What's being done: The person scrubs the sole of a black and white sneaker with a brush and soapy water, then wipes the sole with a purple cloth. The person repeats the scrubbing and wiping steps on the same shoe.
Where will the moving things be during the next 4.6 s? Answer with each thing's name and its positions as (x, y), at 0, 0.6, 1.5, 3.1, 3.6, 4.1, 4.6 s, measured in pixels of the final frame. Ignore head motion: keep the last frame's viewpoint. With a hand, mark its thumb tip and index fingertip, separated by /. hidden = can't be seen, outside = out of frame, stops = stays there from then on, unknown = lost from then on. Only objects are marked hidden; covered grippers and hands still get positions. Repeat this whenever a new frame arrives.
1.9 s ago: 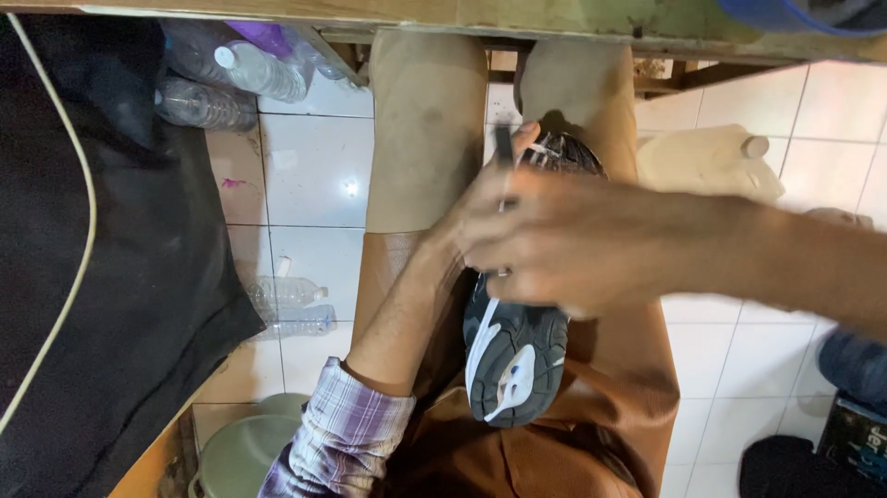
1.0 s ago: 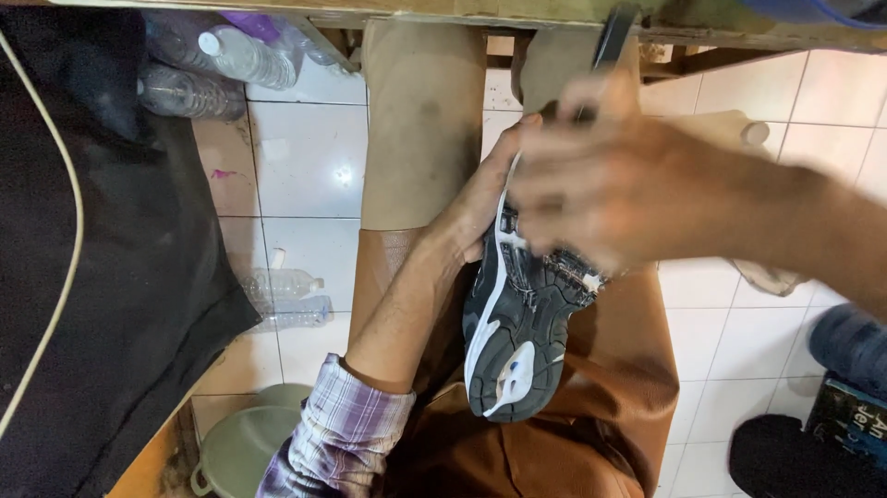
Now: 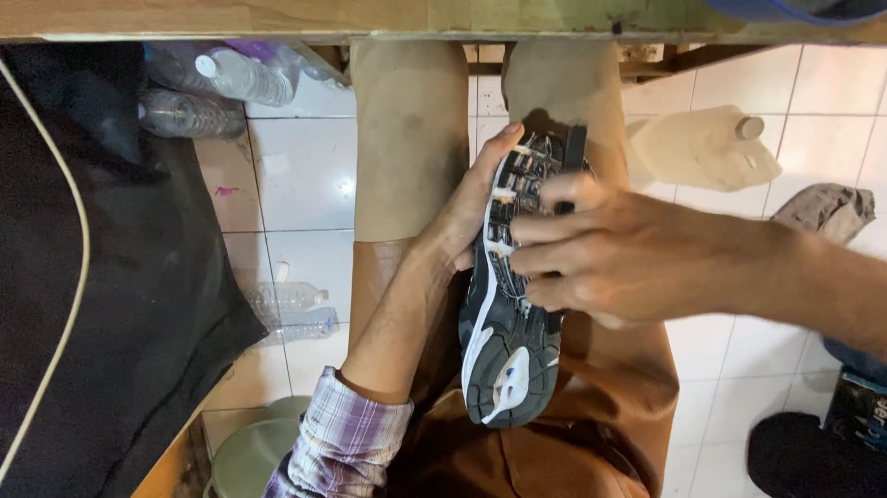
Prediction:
black and white sneaker: (516, 277) (529, 278) (541, 274) (529, 270) stops
thin black scrubbing brush: (565, 205) (658, 163) (701, 224) (678, 219) (607, 300) (613, 246) (600, 264)
left hand: (522, 122)/(530, 163) (519, 133)/(535, 168) (521, 128)/(539, 163) (466, 189)/(474, 172) (473, 191)/(515, 170) (473, 186)/(477, 176) (478, 182)/(517, 165)
right hand: (572, 303)/(563, 296) (608, 237)/(584, 270) (640, 267)/(616, 296) (718, 196)/(681, 208) (593, 307)/(568, 336) (606, 278)/(575, 326) (571, 280)/(552, 320)

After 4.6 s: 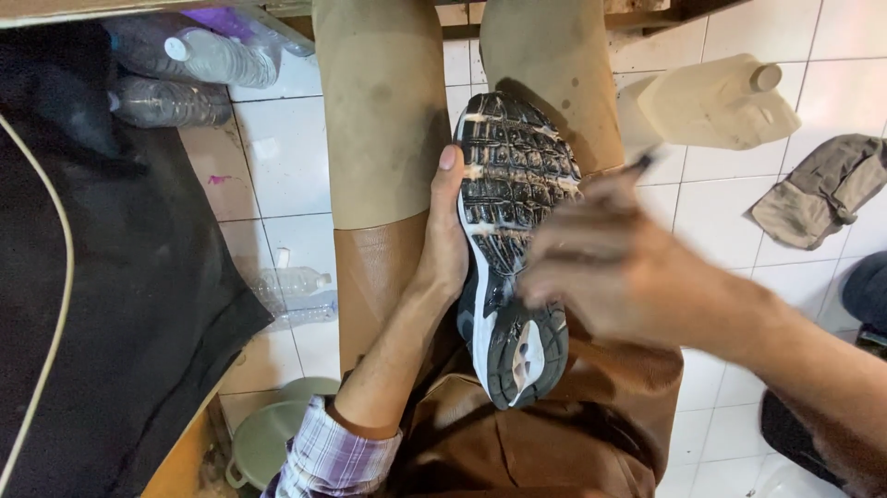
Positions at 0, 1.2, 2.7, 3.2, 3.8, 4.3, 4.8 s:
thin black scrubbing brush: (582, 238) (588, 253) (577, 192) (626, 247) (665, 276) (656, 267) (671, 273)
left hand: (446, 153)/(495, 131) (450, 144)/(510, 147) (437, 154)/(442, 140) (442, 148)/(495, 133) (445, 134)/(456, 134) (449, 121)/(463, 115) (446, 145)/(483, 127)
right hand: (552, 257)/(531, 302) (548, 293)/(541, 318) (550, 282)/(546, 291) (585, 280)/(567, 297) (622, 278)/(624, 283) (618, 261)/(618, 268) (623, 269)/(621, 267)

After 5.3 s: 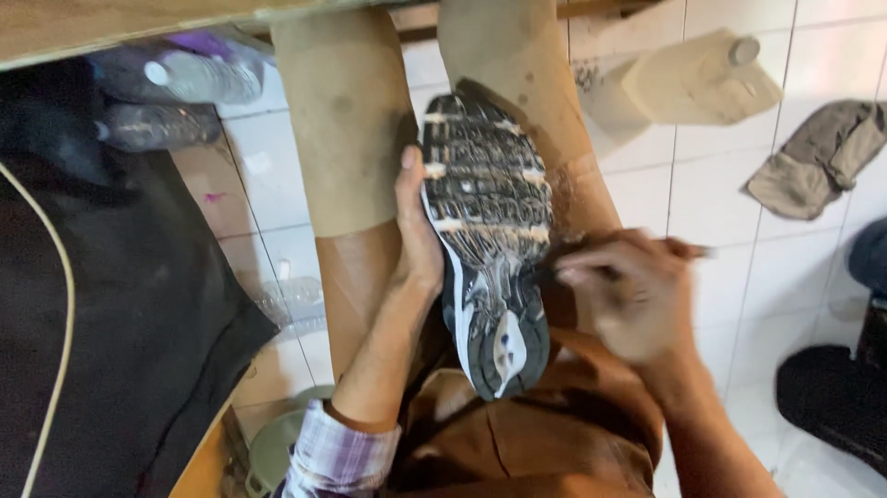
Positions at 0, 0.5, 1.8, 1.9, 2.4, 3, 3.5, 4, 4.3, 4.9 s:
black and white sneaker: (488, 245) (479, 263) (430, 293) (447, 308) (465, 282) (450, 311) (446, 314) (447, 331) (458, 296) (461, 295)
thin black scrubbing brush: (617, 260) (718, 220) outside stops
purple cloth: hidden outside (509, 66) (439, 199) (508, 197) (529, 222) (440, 247) (414, 256) (445, 226) (615, 219)
left hand: (411, 157)/(465, 144) (394, 181)/(429, 154) (315, 180)/(401, 146) (338, 173)/(413, 115) (374, 173)/(454, 180) (357, 199)/(457, 180) (350, 208)/(444, 174) (326, 198)/(420, 169) (351, 199)/(449, 156) (359, 194)/(440, 159)
right hand: (568, 267)/(563, 270) (678, 201)/(677, 205) (583, 124)/(629, 69) (471, 267)/(506, 286) (611, 219)/(503, 208) (570, 213)/(498, 197) (485, 215)/(404, 224) (412, 252)/(347, 221) (419, 194)/(369, 226) (568, 163)/(532, 157)

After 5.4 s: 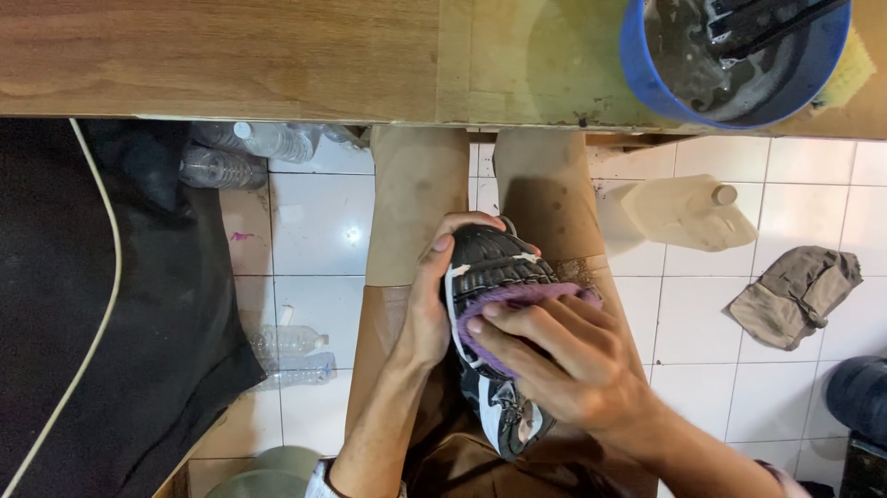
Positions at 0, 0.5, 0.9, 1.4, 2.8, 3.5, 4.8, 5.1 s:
black and white sneaker: (496, 339) (519, 339) (520, 335) (532, 336) (505, 329) (515, 337) (522, 308) (523, 302)
purple cloth: (520, 311) (563, 332) (511, 344) (551, 343) (585, 307) (538, 310) (598, 299) (553, 303)
left hand: (448, 238)/(497, 235) (479, 235)/(524, 233) (489, 235)/(531, 230) (510, 232)/(548, 233) (448, 235)/(495, 228) (467, 251)/(516, 246) (490, 204)/(514, 199) (491, 203)/(511, 198)
right hand: (492, 330)/(476, 324) (540, 329)/(547, 317) (555, 333)/(496, 319) (584, 338)/(532, 316) (603, 290)/(593, 256) (526, 278)/(519, 274) (595, 319)/(574, 312) (511, 325)/(483, 308)

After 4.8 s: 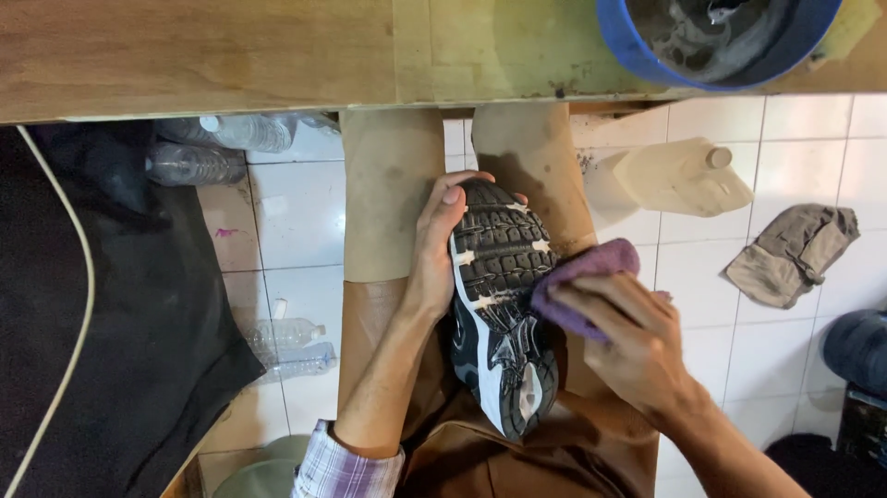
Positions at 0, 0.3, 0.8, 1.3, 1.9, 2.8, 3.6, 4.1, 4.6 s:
purple cloth: (585, 284) (534, 294) (554, 300) (549, 294) (552, 291) (575, 313) (546, 317) (550, 326) (587, 359)
right hand: (582, 304)/(560, 298) (491, 321)/(460, 305) (554, 320)/(515, 294) (519, 306)/(510, 297) (529, 287)/(516, 288) (553, 323)/(549, 314) (517, 327)/(500, 300) (502, 355)/(481, 341) (592, 349)/(579, 336)

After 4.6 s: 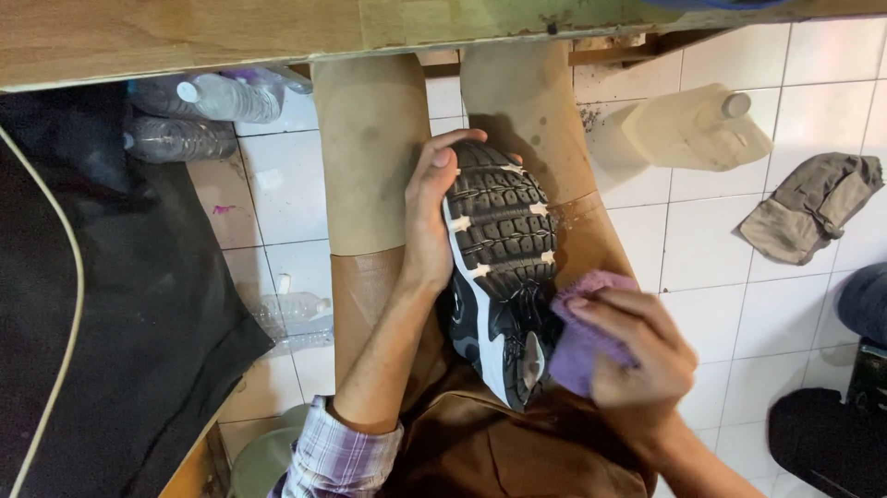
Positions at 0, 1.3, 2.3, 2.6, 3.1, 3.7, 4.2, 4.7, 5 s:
black and white sneaker: (502, 271) (506, 275) (423, 300) (434, 328) (487, 338) (493, 304) (488, 305) stops
purple cloth: (588, 329) (585, 333) (610, 310) (581, 307) (508, 233) (535, 312) (530, 323) (542, 293) (526, 297)
left hand: (451, 154)/(484, 139) (449, 158)/(480, 143) (253, 358)/(249, 301) (313, 402)/(296, 403) (428, 387)/(412, 366) (500, 142)/(538, 140) (485, 141)/(523, 172) (480, 141)/(513, 166) (483, 146)/(505, 169)
right hand: (594, 319)/(579, 306) (575, 303)/(575, 283) (653, 266)/(638, 252) (612, 253)/(605, 276) (467, 230)/(476, 189) (533, 309)/(494, 294) (534, 338)/(494, 324) (520, 292)/(514, 280) (480, 307)/(475, 299)

